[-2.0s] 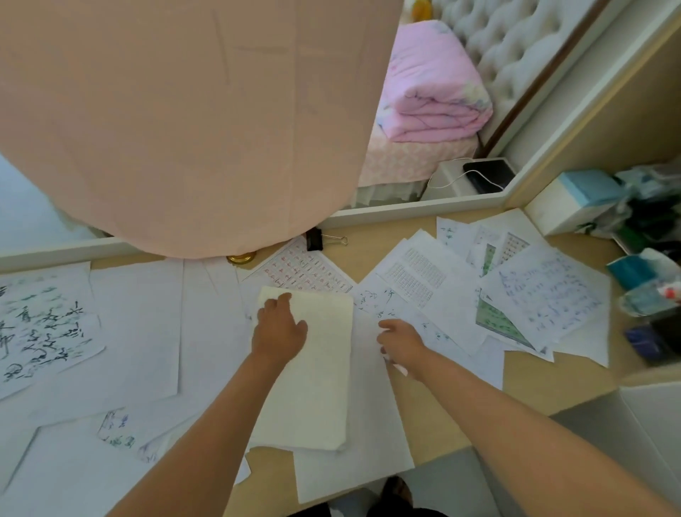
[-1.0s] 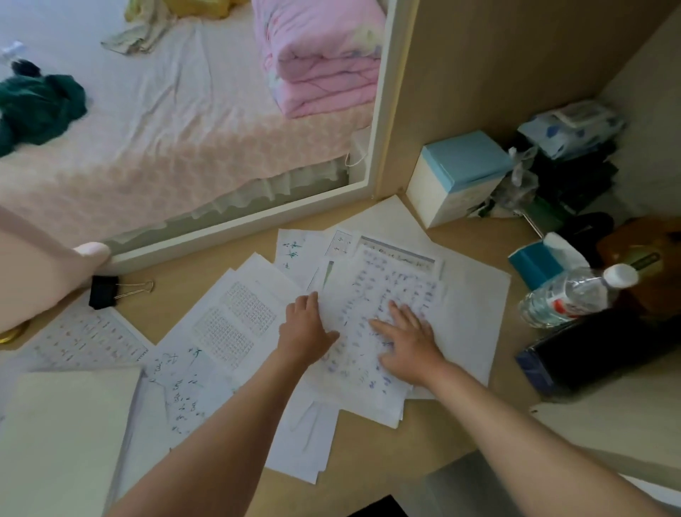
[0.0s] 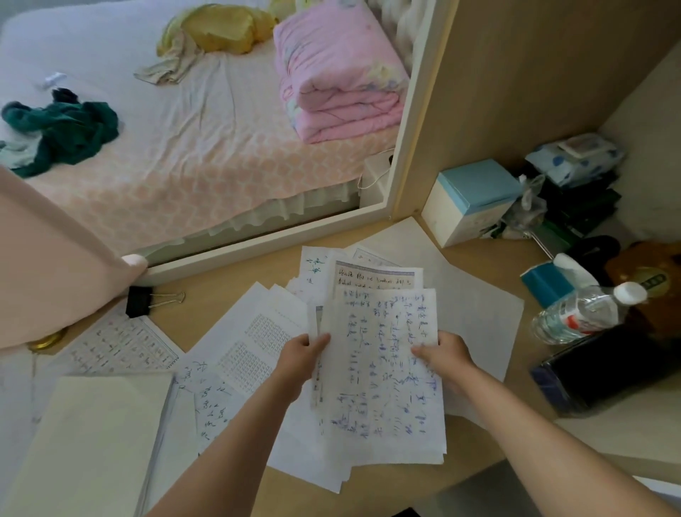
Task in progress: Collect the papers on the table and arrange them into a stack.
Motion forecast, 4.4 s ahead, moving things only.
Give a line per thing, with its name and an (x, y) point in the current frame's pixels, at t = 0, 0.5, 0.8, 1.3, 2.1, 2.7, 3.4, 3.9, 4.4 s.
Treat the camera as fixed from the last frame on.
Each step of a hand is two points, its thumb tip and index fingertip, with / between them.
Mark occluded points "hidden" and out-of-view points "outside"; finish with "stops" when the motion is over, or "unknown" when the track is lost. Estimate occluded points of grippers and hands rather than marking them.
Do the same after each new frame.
papers with blue handwriting: (380, 371) (353, 380) (344, 385) (329, 384) (354, 394) (332, 405) (264, 438) (239, 450) (222, 462)
sheet with printed text: (257, 357) (263, 404) (262, 400) (247, 399) hidden hidden hidden hidden hidden
left hand: (327, 334)/(329, 341) (266, 349)/(251, 322) (256, 374)/(225, 340) (222, 359)/(233, 356) (241, 381)/(205, 337) (229, 367)/(228, 355) (217, 427)/(215, 411) (190, 442)/(188, 430) (159, 475)/(166, 453)
right hand: (413, 349)/(414, 342) (361, 334)/(361, 321) (346, 324)/(346, 321) (339, 322)/(336, 325) (361, 350)/(362, 344) (356, 368)/(358, 361) (307, 392)/(309, 365) (303, 401)/(295, 374) (262, 393)/(287, 359)

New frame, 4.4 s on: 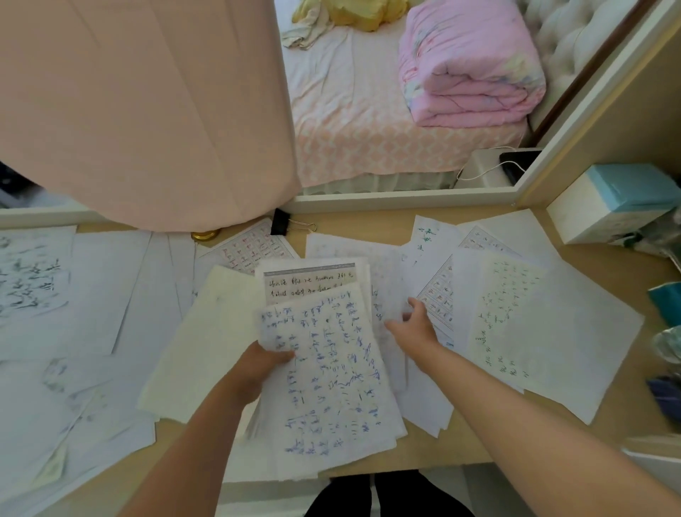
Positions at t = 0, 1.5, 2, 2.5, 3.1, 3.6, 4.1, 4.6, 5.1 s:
papers with blue handwriting: (328, 373) (359, 337) (405, 300) (397, 297) (352, 297) (227, 352) (219, 366) (218, 364) (247, 369)
left hand: (296, 359)/(297, 346) (322, 328)/(326, 308) (381, 300)/(357, 272) (370, 289)/(343, 271) (303, 275)/(292, 268) (186, 326)/(190, 314) (189, 357)/(173, 326) (186, 362)/(171, 330) (212, 358)/(212, 353)
right hand: (386, 321)/(407, 301) (399, 336)/(400, 314) (439, 305)/(462, 267) (449, 294)/(450, 265) (403, 293)/(392, 270) (262, 341)/(265, 325) (257, 351)/(265, 354) (248, 364)/(262, 343) (285, 362)/(290, 342)

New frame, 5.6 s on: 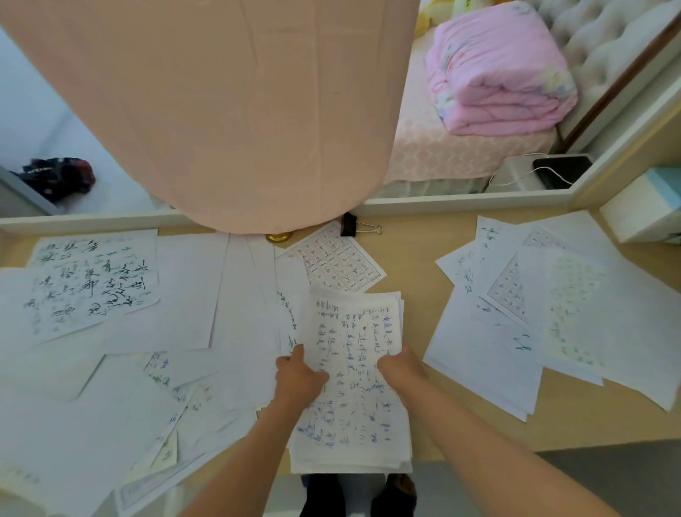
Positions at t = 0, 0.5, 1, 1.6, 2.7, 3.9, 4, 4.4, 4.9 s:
papers with blue handwriting: (351, 382) (360, 384) (371, 371) (425, 307) (477, 357) hidden hidden hidden hidden
blank white sheet: (378, 413) (378, 413) (378, 413) (378, 413) (361, 369) (454, 359) (449, 363) (405, 363) (394, 338)
left hand: (328, 374)/(304, 350) (332, 375)/(307, 349) (341, 342)/(305, 314) (375, 283)/(364, 270) (365, 383)/(363, 372) (437, 360)/(413, 334) (432, 360)/(408, 334) (399, 334)/(376, 309) (510, 309)/(492, 283)
right hand: (383, 366)/(391, 351) (394, 367)/(395, 358) (403, 351)/(401, 336) (467, 300)/(470, 281) (428, 387)/(418, 368) (513, 360)/(506, 348) (512, 360)/(502, 348) (473, 342)/(466, 330) (615, 350)/(607, 334)

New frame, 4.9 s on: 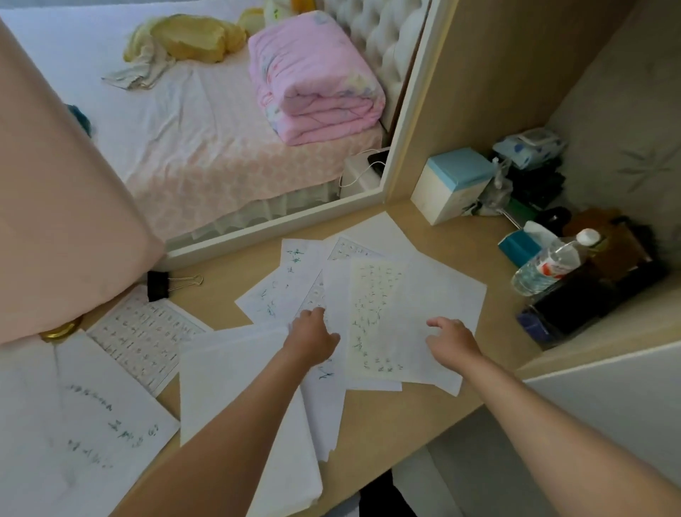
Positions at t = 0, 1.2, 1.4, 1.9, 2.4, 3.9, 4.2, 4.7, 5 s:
plain off-white sheets: (431, 318) (373, 299) (376, 300) (406, 315) (394, 302) (406, 295) (407, 294) (407, 287) (425, 286)
left hand: (337, 331)/(320, 306) (324, 304)/(334, 286) (340, 293)/(333, 282) (336, 288)/(322, 270) (336, 298)/(329, 291) (310, 297)/(304, 291) (328, 286)/(326, 289) (320, 275)/(321, 284) (330, 300)/(338, 294)
right hand: (433, 337)/(429, 321) (401, 278)/(416, 267) (395, 283)/(397, 280) (421, 295)/(423, 288) (418, 289)/(418, 279) (417, 259)/(412, 256) (402, 265)/(392, 262) (407, 261)/(402, 255) (441, 263)/(446, 261)

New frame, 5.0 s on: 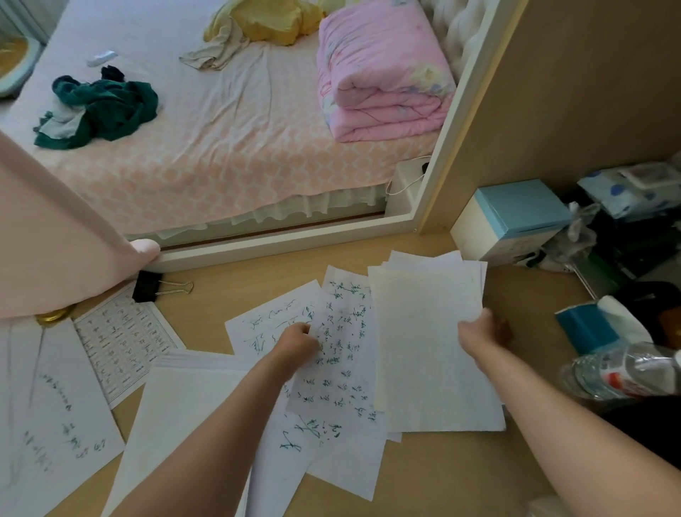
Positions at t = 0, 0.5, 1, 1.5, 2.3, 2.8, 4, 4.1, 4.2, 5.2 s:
plain off-white sheets: (436, 350) (381, 363) (360, 363) (384, 383) (405, 414) (460, 411) (496, 397) stops
papers with green handwriting: (271, 330) (271, 330) (271, 330) (271, 330) (267, 415) (256, 427) outside outside (279, 487) (373, 388)
left hand: (309, 347)/(322, 340) (325, 352)/(326, 348) (316, 351)/(322, 327) (288, 370)/(298, 340) (323, 423)/(311, 360) (329, 428)/(309, 365) (287, 405)/(307, 412) (314, 421)/(338, 413) (338, 440)/(359, 418) (326, 382)/(304, 331)
right hand: (466, 325)/(474, 323) (418, 341)/(427, 325) (395, 345)/(418, 317) (418, 368)/(418, 355) (422, 411)/(412, 362) (392, 418)/(383, 385) (375, 359)/(360, 373) (399, 335)/(362, 362) (392, 336)/(368, 371) (429, 388)/(430, 375)

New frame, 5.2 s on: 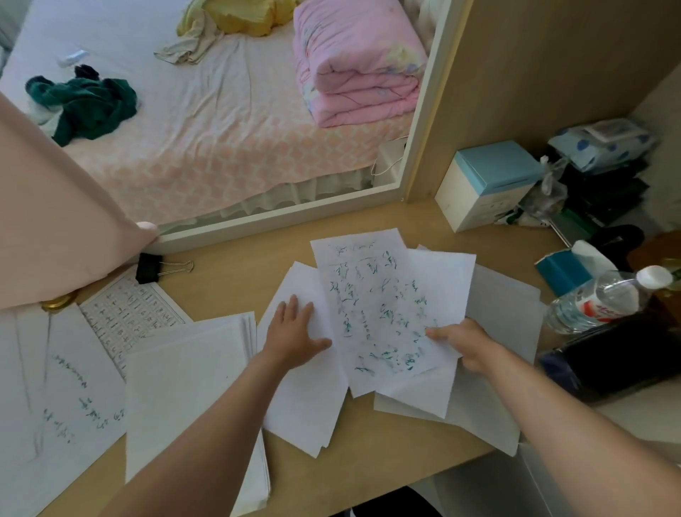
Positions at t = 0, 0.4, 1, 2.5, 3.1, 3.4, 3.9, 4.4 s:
plain off-white sheets: (495, 341) (495, 341) (495, 341) (433, 395) (405, 405) (411, 413) (408, 423) (399, 374)
papers with green handwriting: (375, 311) (355, 310) (369, 303) (376, 337) (339, 342) (337, 350) (338, 354) (322, 305)
left hand: (329, 339)/(305, 297) (294, 325)/(306, 291) (310, 308)/(309, 307) (344, 322)/(318, 289) (317, 343)/(280, 311) (310, 345)/(277, 316) (309, 348)/(276, 318) (286, 285)/(280, 280)
right hand: (425, 335)/(425, 325) (381, 335)/(389, 330) (404, 335)/(404, 320) (429, 323)/(437, 299) (374, 323)/(381, 302) (368, 329)/(371, 322) (371, 332)/(377, 323) (366, 294)/(370, 281)

